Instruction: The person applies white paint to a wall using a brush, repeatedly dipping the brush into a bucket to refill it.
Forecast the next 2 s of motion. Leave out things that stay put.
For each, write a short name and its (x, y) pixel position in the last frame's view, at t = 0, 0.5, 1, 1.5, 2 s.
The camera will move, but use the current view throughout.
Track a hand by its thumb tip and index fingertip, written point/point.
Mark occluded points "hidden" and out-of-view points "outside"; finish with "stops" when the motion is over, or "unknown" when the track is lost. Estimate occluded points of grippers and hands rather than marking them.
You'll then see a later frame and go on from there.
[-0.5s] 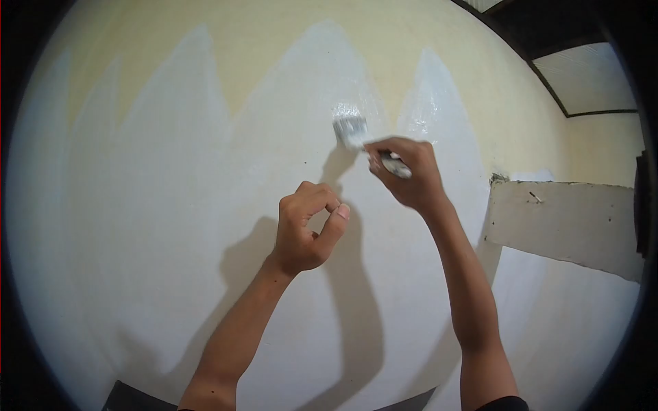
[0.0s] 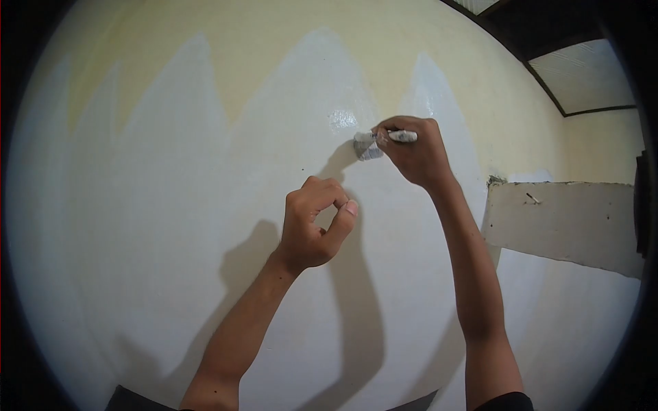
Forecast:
white paintbrush: (377, 141) (371, 84) (388, 164) (354, 304) (255, 319)
left hand: (345, 205)/(341, 219) (359, 185)/(354, 198) (353, 225)/(351, 237) (332, 349)/(330, 358) (246, 350)/(259, 360)
right hand: (381, 136)/(379, 132) (373, 75)/(371, 75) (391, 180)/(393, 169) (377, 330)/(364, 319) (249, 349)/(250, 332)

